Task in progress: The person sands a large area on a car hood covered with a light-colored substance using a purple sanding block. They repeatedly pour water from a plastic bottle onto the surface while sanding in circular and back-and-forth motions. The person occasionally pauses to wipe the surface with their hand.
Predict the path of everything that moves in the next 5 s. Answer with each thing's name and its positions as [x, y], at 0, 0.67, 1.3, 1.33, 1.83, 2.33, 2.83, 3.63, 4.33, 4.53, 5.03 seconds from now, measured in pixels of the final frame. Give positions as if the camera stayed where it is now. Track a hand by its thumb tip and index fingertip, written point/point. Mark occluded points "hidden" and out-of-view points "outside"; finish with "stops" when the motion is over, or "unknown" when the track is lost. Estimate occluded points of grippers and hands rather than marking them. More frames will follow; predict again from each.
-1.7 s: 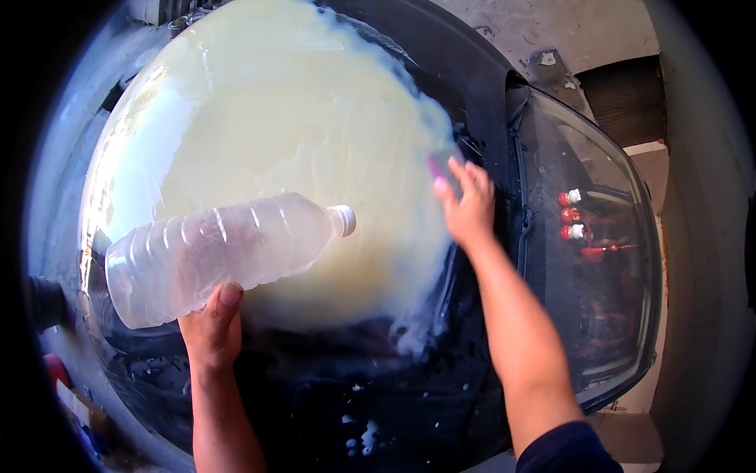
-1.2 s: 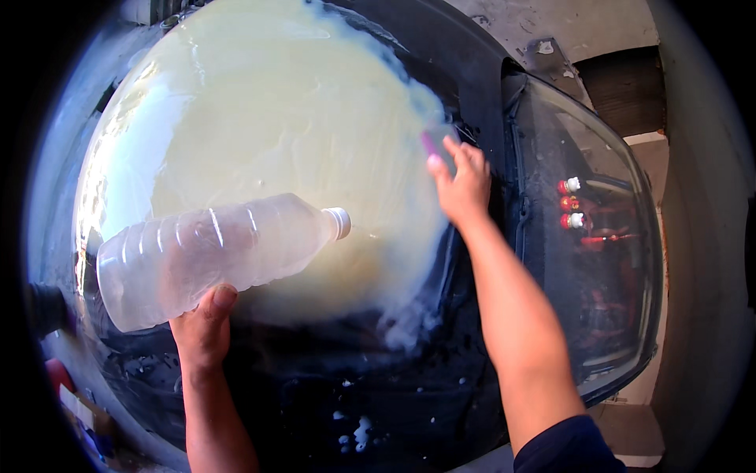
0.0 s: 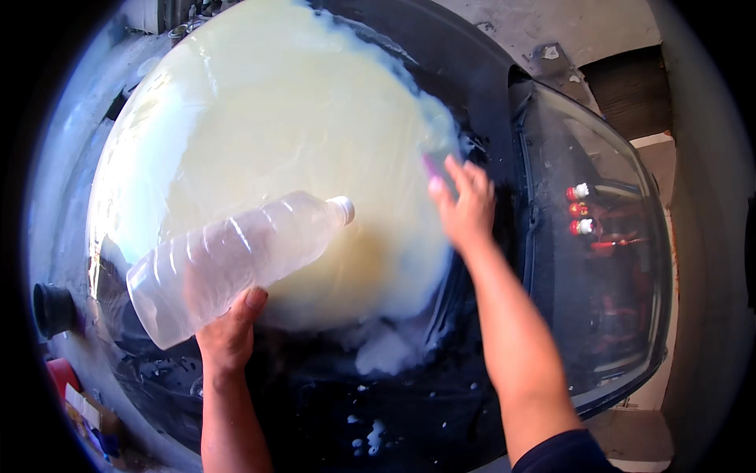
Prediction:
clear plastic water bottle: [234, 263] [239, 271] [304, 237] [301, 236] [294, 237] [291, 232] [286, 228] [285, 227] [297, 234] [285, 241] [296, 242]
purple and gray sanding block: [441, 170] [440, 190] [474, 134] [458, 132] [479, 158] [481, 153] [443, 131] [432, 121] [461, 104] [449, 123] [470, 105]
left hand: [252, 296]/[217, 235] [265, 287]/[224, 247] [328, 261]/[286, 218] [329, 260]/[288, 218] [311, 262]/[271, 213] [307, 261]/[266, 221] [303, 256]/[260, 214] [308, 252]/[262, 213] [326, 256]/[282, 215] [318, 259]/[270, 225] [326, 264]/[283, 225]
right hand: [433, 191]/[447, 166] [429, 196]/[446, 172] [457, 151]/[473, 137] [450, 143]/[467, 130] [469, 166]/[483, 153] [471, 164]/[483, 149] [439, 146]/[449, 126] [427, 135]/[437, 114] [454, 111]/[465, 100] [445, 126]/[457, 111] [463, 110]/[477, 103]

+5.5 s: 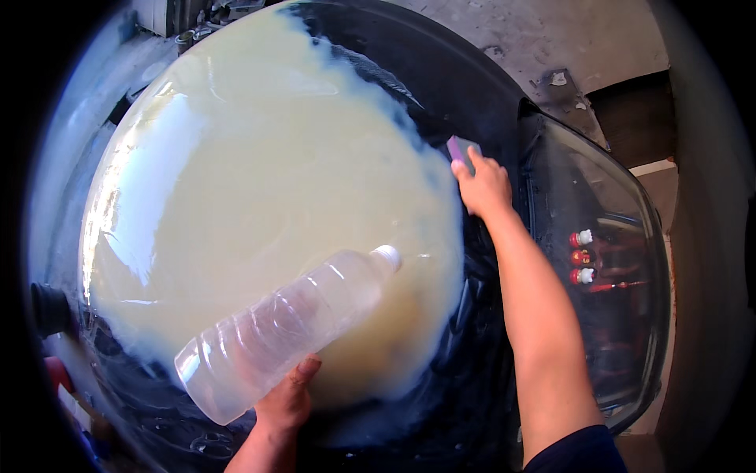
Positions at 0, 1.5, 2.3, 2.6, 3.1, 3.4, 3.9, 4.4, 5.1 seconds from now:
clear plastic water bottle: [283, 332] [278, 333] [274, 332] [287, 326] [271, 324] [273, 321] [273, 324] [276, 322] [268, 325]
purple and gray sanding block: [464, 155] [451, 229] [468, 236] [489, 196] [479, 232] [499, 217] [496, 224] [497, 219] [490, 229]
left hand: [312, 362]/[269, 311] [308, 363]/[262, 309] [300, 361]/[254, 305] [313, 355]/[267, 299] [290, 358]/[251, 299] [294, 352]/[256, 300] [290, 357]/[251, 298] [291, 356]/[249, 302] [285, 358]/[242, 303]
right hand: [457, 164]/[473, 149] [445, 253]/[454, 221] [455, 251]/[473, 229] [478, 206]/[495, 195] [466, 243]/[485, 226] [487, 231]/[504, 221] [486, 234]/[502, 217] [489, 231]/[503, 212] [488, 240]/[499, 217]

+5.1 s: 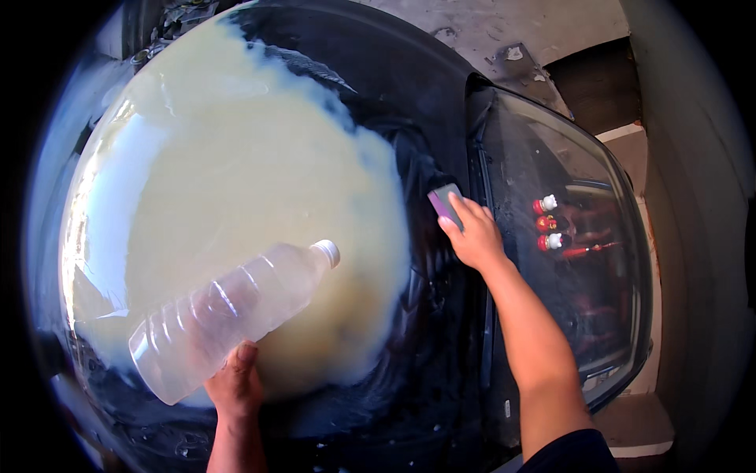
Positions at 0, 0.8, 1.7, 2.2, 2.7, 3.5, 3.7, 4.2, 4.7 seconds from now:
clear plastic water bottle: [228, 317] [230, 312] [240, 310] [238, 313] [239, 314] [236, 322] [243, 327] [236, 322] [223, 314]
purple and gray sanding block: [448, 205] [456, 211] [465, 193] [421, 170] [403, 140] [381, 223] [377, 192] [386, 270] [379, 236]
left hand: [243, 347]/[205, 299] [238, 345]/[206, 295] [252, 341]/[216, 291] [253, 345]/[215, 295] [261, 344]/[218, 292] [263, 346]/[220, 302] [270, 353]/[225, 305] [258, 349]/[219, 302] [241, 343]/[209, 290]
right hand: [446, 216]/[456, 192] [452, 229]/[463, 202] [459, 206]/[469, 186] [415, 187]/[423, 162] [399, 160]/[407, 137] [385, 256]/[381, 221] [378, 213]/[377, 178] [390, 296]/[383, 261] [380, 266]/[379, 229]

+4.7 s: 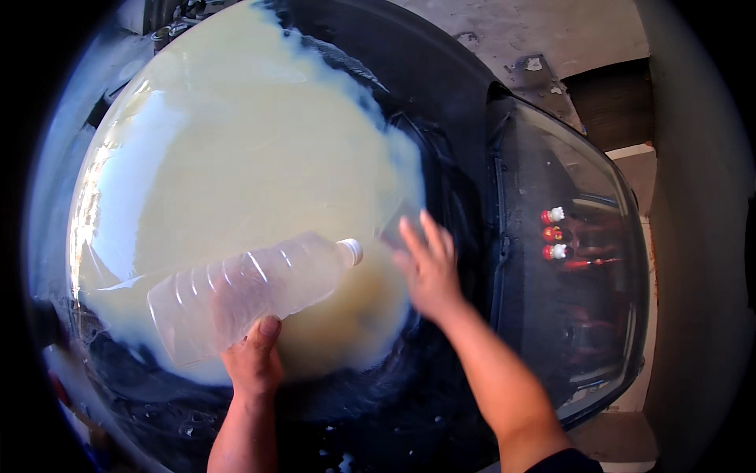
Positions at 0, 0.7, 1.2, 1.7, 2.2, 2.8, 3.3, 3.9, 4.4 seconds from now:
clear plastic water bottle: [248, 293] [253, 299] [242, 290] [234, 280] [242, 282] [249, 288] [235, 296] [252, 300] [249, 303]
purple and gray sanding block: [402, 231] [392, 302] [390, 290] [396, 233] [409, 200] [420, 167] [403, 198] [402, 185] [410, 193]
left hand: [266, 323]/[233, 269] [261, 324]/[240, 274] [244, 311]/[228, 267] [226, 303]/[219, 261] [247, 303]/[233, 262] [265, 307]/[236, 270] [254, 317]/[216, 279] [275, 319]/[233, 284] [286, 326]/[249, 291]
right hand: [399, 259]/[402, 223] [388, 333]/[391, 298] [384, 320]/[390, 285] [393, 257]/[404, 224] [399, 227]/[412, 194] [418, 183]/[427, 157] [400, 218]/[408, 186] [404, 213]/[404, 180] [412, 214]/[412, 181]

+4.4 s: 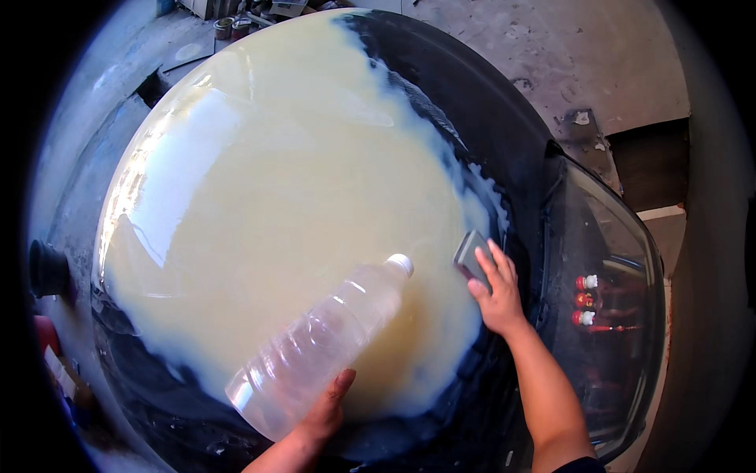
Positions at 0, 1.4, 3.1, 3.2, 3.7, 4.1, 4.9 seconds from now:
clear plastic water bottle: [319, 348] [330, 355] [366, 368] [365, 368] [358, 368] [358, 366] [347, 361]
purple and gray sanding block: [475, 257] [487, 215] [422, 178] [422, 169] [428, 181] [440, 150] [437, 164]
left hand: [358, 376]/[317, 333] [357, 373]/[322, 335] [310, 353]/[332, 337] [318, 358]/[332, 340] [320, 355]/[334, 337] [325, 355]/[339, 333] [343, 357]/[328, 326]
right hand: [473, 276]/[478, 246] [487, 239]/[492, 214] [422, 196]/[423, 163] [424, 187]/[425, 155] [431, 196]/[430, 164] [443, 170]/[447, 143] [440, 183]/[445, 154]

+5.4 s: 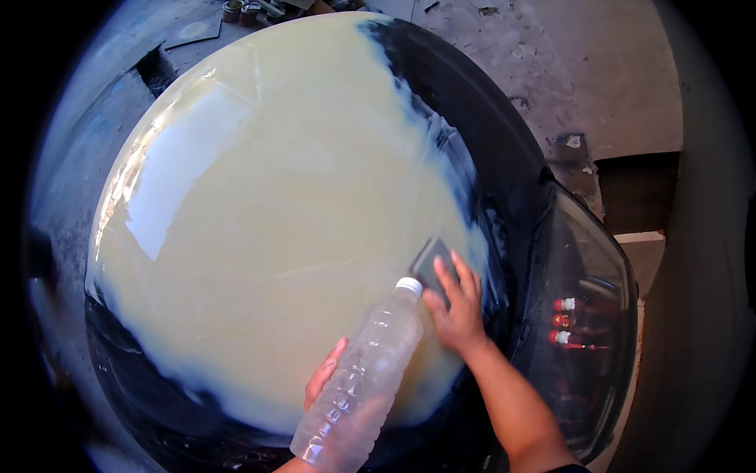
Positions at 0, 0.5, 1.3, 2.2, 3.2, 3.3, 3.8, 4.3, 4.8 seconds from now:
clear plastic water bottle: [359, 381] [353, 379] [336, 378] [314, 361] [364, 366] [354, 366] stops
purple and gray sanding block: [433, 266] [426, 297] [434, 256] [427, 284] [421, 150] [406, 166] [416, 135] [404, 173] [395, 211]
left hand: [374, 378]/[336, 341] [384, 393]/[329, 343] [376, 393]/[321, 348] [358, 373]/[310, 337] [389, 374]/[324, 338] [378, 373]/[314, 336] [305, 350]/[340, 324] [317, 351]/[342, 330] [297, 354]/[335, 343]
right hand: [430, 286]/[437, 254] [415, 312]/[423, 281] [430, 280]/[441, 250] [424, 311]/[435, 281] [410, 176]/[422, 148] [400, 198]/[409, 167] [407, 161]/[418, 134] [406, 198]/[412, 166] [395, 222]/[399, 186]

